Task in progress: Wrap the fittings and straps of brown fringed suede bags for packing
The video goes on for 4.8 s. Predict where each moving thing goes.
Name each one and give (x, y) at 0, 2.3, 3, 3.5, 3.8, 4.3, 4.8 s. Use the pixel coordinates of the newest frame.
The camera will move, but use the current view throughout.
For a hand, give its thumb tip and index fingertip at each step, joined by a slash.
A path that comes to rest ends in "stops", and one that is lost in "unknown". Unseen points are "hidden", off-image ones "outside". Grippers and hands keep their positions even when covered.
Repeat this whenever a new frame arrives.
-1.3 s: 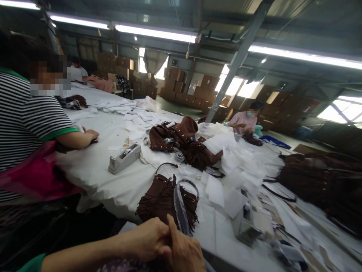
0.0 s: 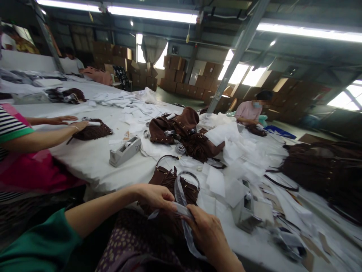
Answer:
plastic-wrapped shoulder strap: (182, 210) (184, 204) (186, 204) (179, 210) (181, 202) (183, 199) (188, 186)
left hand: (177, 210)/(167, 214) (178, 184)/(183, 187) (189, 204)/(186, 212) (177, 198)/(171, 205) (184, 196)/(183, 202) (179, 177)/(183, 186) (196, 167)/(194, 171)
right hand: (184, 214)/(185, 211) (182, 215)/(186, 201) (183, 213)/(179, 207) (172, 212)/(176, 201) (176, 209)/(178, 209) (179, 200)/(183, 203) (184, 185)/(185, 188)

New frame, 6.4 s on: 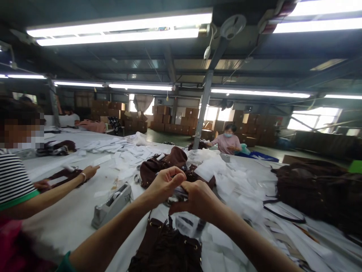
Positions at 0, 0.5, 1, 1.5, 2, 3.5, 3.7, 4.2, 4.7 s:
plastic-wrapped shoulder strap: (179, 194) (173, 194) (174, 195) (179, 197) (183, 196) (188, 194) (191, 197) (189, 204) (186, 203)
left hand: (185, 176)/(185, 180) (167, 173)/(167, 179) (173, 172)/(175, 178) (186, 184)/(184, 182) (196, 196)/(191, 194) (192, 176)/(190, 176) (203, 203)/(198, 193) (194, 193)/(189, 186) (179, 190)/(181, 187)
right hand: (170, 209)/(178, 191) (171, 201)/(175, 193) (166, 199)/(173, 188) (172, 202)/(178, 193) (181, 207)/(188, 206) (182, 201)/(186, 197) (183, 213)/(184, 204) (186, 215)/(192, 208) (185, 203)/(190, 207)

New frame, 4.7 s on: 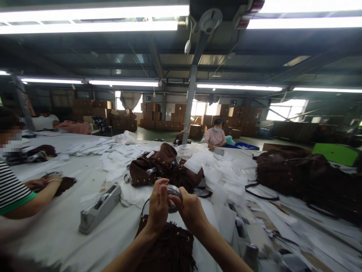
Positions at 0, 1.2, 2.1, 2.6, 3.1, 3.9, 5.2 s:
plastic-wrapped shoulder strap: (173, 196) (182, 196) (178, 191) (177, 204) (174, 210) (174, 216) (172, 241)
left hand: (164, 184)/(168, 181) (188, 182)/(185, 181) (175, 174)/(174, 180) (176, 183)/(174, 188) (180, 197)/(176, 196) (177, 198)/(173, 198) (172, 237)/(170, 244)
right hand: (172, 196)/(178, 199) (179, 196)/(183, 197) (177, 195)/(180, 196) (175, 200)/(178, 204) (181, 204)/(180, 210) (172, 214)/(175, 216) (171, 243)/(176, 232)

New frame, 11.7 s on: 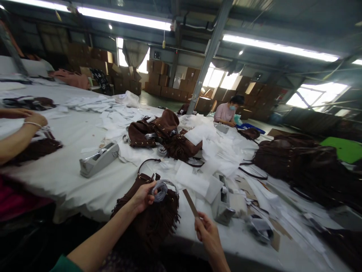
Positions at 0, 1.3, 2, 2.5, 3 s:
plastic-wrapped shoulder strap: (159, 191) (164, 194) (161, 200) (164, 199) (168, 199)
brown paper strip: (191, 203) (156, 188) (164, 190) hidden hidden
left hand: (157, 181)/(157, 187) (161, 192)/(162, 195) (163, 204)/(164, 203) stops
right hand: (194, 214)/(193, 212) (164, 204)/(166, 198) (164, 194)/(162, 196) (164, 195)/(162, 195) (169, 196)/(168, 196)

